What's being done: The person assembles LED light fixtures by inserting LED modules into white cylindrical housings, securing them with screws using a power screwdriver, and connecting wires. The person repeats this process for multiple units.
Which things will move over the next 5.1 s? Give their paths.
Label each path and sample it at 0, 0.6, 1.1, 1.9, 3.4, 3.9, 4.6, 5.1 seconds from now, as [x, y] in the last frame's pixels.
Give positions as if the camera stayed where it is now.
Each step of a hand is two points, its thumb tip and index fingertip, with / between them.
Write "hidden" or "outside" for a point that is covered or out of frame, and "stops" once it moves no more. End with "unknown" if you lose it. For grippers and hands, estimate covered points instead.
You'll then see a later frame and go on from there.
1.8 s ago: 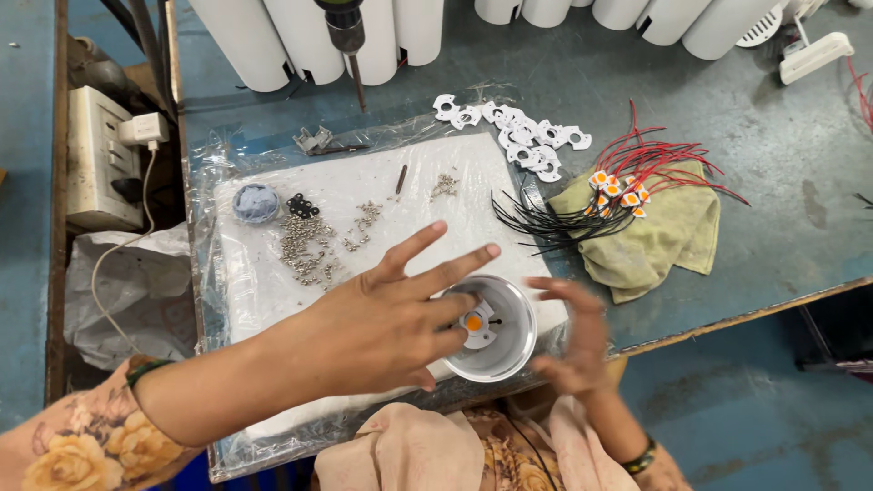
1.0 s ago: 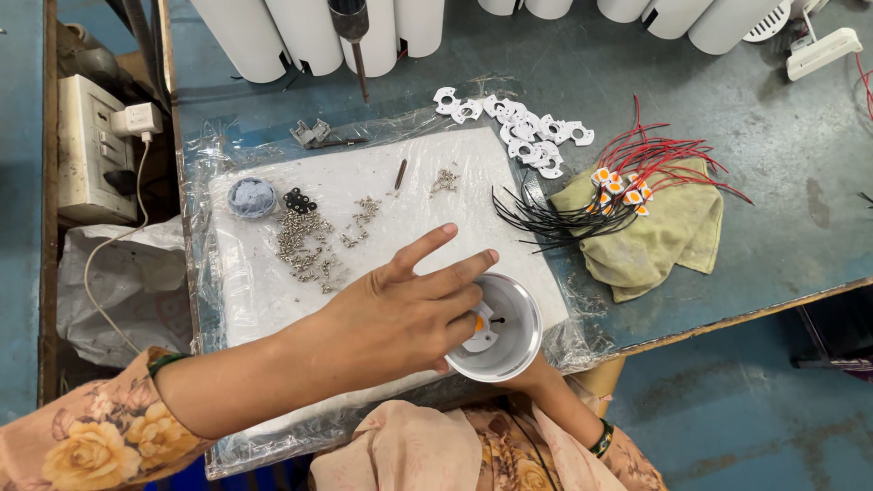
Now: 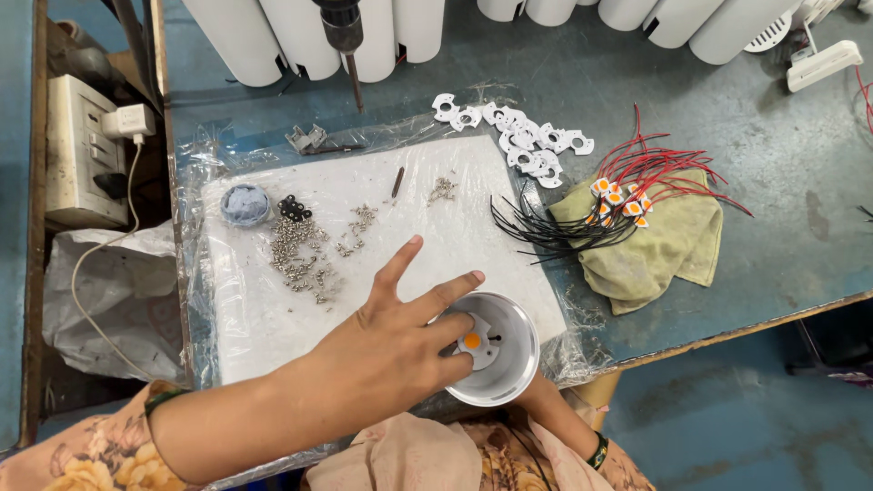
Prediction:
white cylindrical housing: [488, 349] [488, 355] [491, 356] [501, 363] [490, 355] [494, 360] stops
LED module with white holder: [473, 341] [472, 347] [477, 347] [489, 353] [479, 346] stops
left hand: [434, 367]/[442, 372] [429, 376]/[445, 376] [434, 378]/[452, 373] [446, 383]/[460, 377] [442, 380]/[463, 372] [442, 383]/[466, 373] [453, 384]/[476, 364] [443, 383]/[476, 370]

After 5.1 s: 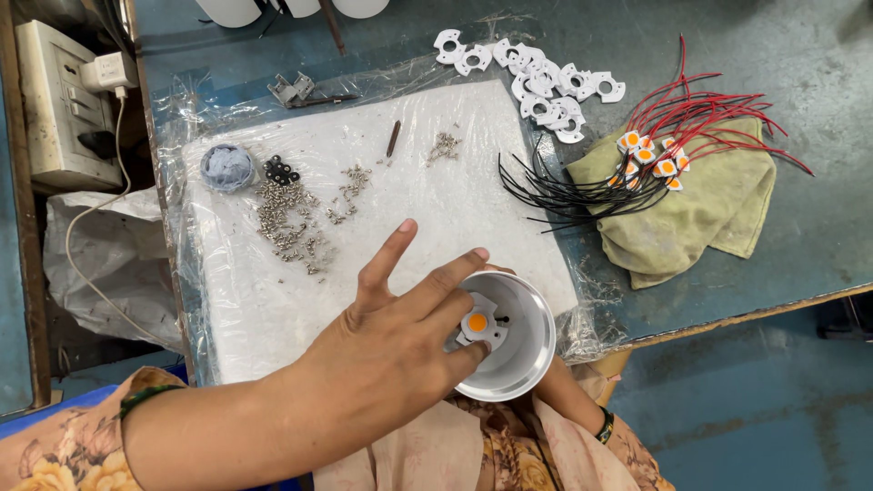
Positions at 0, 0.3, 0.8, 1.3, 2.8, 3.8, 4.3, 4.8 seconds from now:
white cylindrical housing: [498, 336] [495, 329] [505, 307] [527, 290] [515, 297] [498, 316] [494, 322] [499, 325]
LED module with white holder: [479, 323] [478, 321] [494, 302] [518, 287] hidden [475, 323] [478, 318] hidden
left hand: [431, 367]/[468, 352] [432, 360]/[472, 349] [242, 193]/[234, 173] [326, 206]/[312, 211] [488, 355]/[510, 335] [440, 429]/[443, 363] [428, 350]/[436, 346] [430, 361]/[440, 348]
right hand: [476, 309]/[467, 281] [465, 326]/[462, 283] [467, 320]/[467, 283] [482, 326]/[485, 290] [465, 339]/[470, 291] [464, 350]/[466, 288] [504, 370]/[549, 280] [491, 419]/[483, 354]

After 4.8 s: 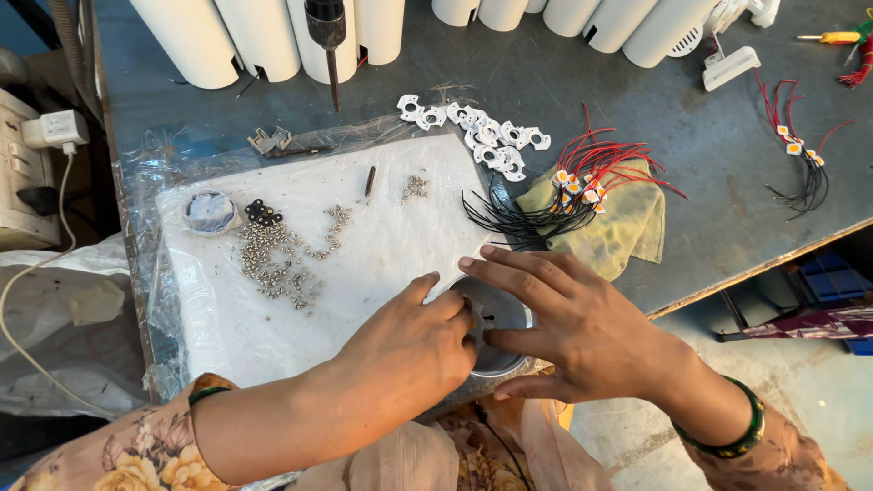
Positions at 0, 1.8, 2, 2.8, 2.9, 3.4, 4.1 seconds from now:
white cylindrical housing: [492, 326] [485, 303] [487, 311] [499, 316] stops
green power screwdriver: [325, 20] outside outside [728, 309] [719, 307] [717, 298] [706, 298]
left hand: [435, 368]/[441, 356] [435, 347]/[441, 340] [437, 357]/[439, 352] [437, 366]/[444, 365] [433, 368]/[443, 366] [436, 365]/[446, 363] [431, 375]/[443, 369]
right hand: [505, 400]/[490, 343] outside outside outside outside/[868, 229] outside/[842, 219] outside/[818, 216]

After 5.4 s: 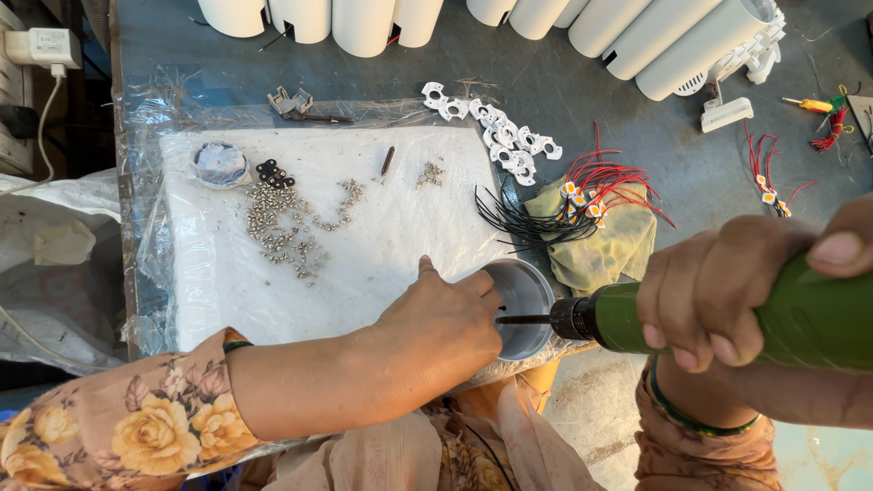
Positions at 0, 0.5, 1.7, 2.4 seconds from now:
green power screwdriver: [716, 311] [721, 312] [701, 343] [684, 325]
left hand: [432, 365]/[451, 350] [430, 365]/[452, 350] [442, 366]/[452, 352] [453, 367]/[460, 344]
right hand: outside/[827, 255] outside/[840, 245] [856, 378]/[804, 347] [785, 311]/[757, 362]

